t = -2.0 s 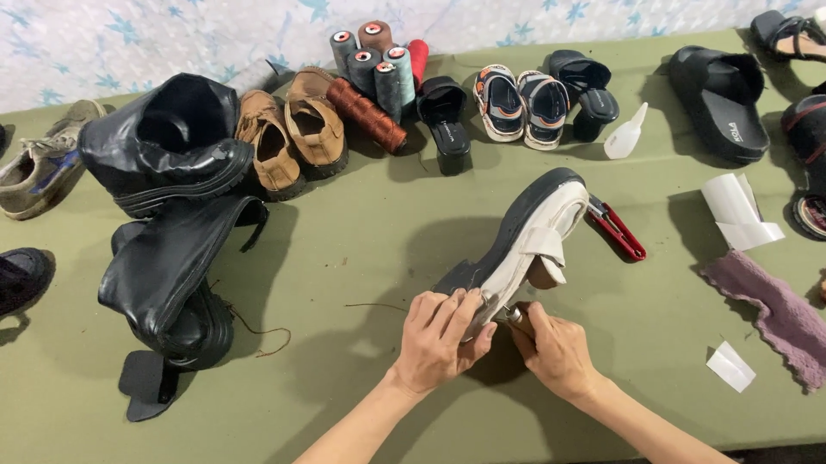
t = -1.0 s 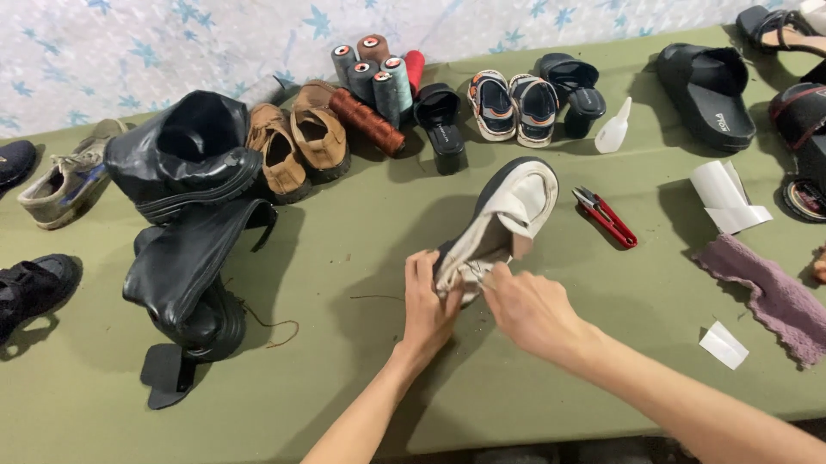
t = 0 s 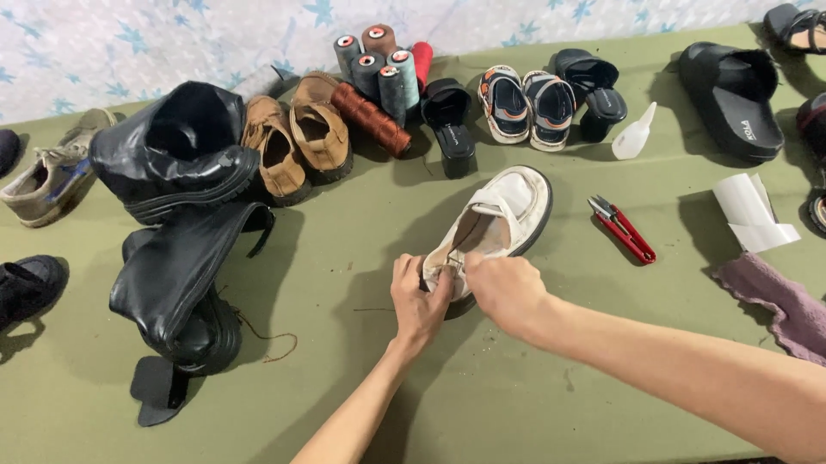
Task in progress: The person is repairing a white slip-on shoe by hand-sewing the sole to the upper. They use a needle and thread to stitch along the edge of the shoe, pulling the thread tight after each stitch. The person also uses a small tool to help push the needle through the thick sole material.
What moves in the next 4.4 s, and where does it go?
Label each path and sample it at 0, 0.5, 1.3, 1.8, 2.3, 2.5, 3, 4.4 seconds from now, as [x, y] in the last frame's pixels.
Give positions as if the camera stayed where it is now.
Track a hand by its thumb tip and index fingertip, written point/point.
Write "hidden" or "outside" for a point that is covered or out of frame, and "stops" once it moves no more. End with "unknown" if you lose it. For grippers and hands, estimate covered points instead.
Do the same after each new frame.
white slip-on shoe with black sole: [492, 235] [492, 232] [525, 247] stops
stitching awl with metal collar: [461, 262] [461, 261] [509, 307] stops
left hand: [443, 270]/[434, 270] [445, 271]/[437, 270] [465, 287]/[466, 282] [464, 285]/[464, 284] [464, 286]/[463, 287] [464, 283]/[462, 284] [460, 272]/[455, 272] [451, 259]/[446, 270]
right hand: [488, 283]/[491, 278] [467, 272]/[485, 278] [518, 327]/[519, 297] [513, 319]/[524, 308] [513, 316]/[517, 315] [514, 316]/[517, 316] [514, 315]/[517, 319] [518, 321]/[528, 310]

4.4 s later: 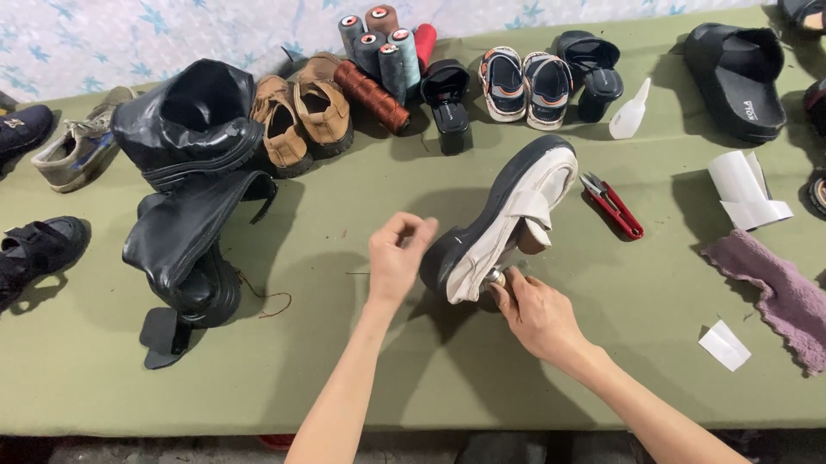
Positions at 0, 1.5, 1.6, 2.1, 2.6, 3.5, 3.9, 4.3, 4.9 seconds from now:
left hand: [433, 224]/[429, 235] [447, 237]/[446, 228] [445, 235]/[445, 231] [443, 241]/[444, 242] [444, 248]/[443, 247] [442, 246]/[441, 244] [430, 245]/[445, 243] stops
right hand: [498, 288]/[511, 281] [494, 288]/[511, 297] [495, 288]/[512, 295] [499, 281]/[505, 295] stops

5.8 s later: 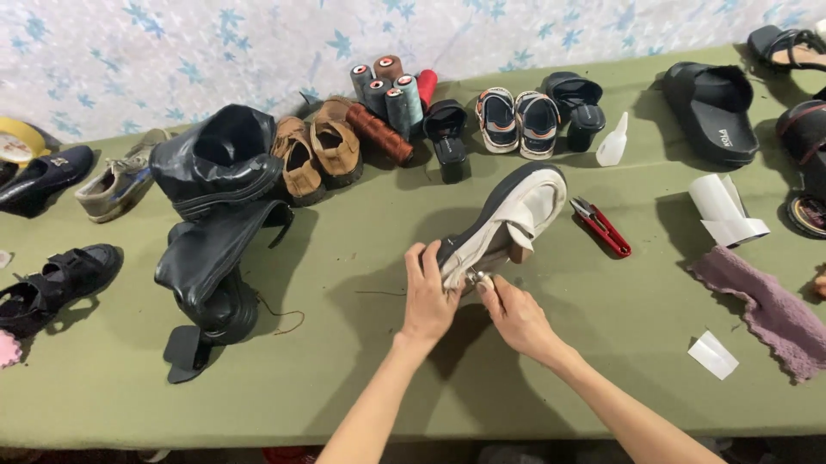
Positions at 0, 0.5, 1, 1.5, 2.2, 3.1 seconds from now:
stitching awl with metal collar: [481, 280] [473, 263] stops
left hand: [460, 273]/[436, 242] [457, 250]/[441, 224] [454, 250]/[443, 225] [452, 251]/[444, 224] [452, 252]/[444, 224] [449, 241]/[446, 220]
right hand: [484, 284]/[492, 306] [473, 267]/[480, 290] [473, 274]/[489, 284] [473, 275]/[484, 295] [474, 277]/[488, 295] [477, 264]/[482, 292]

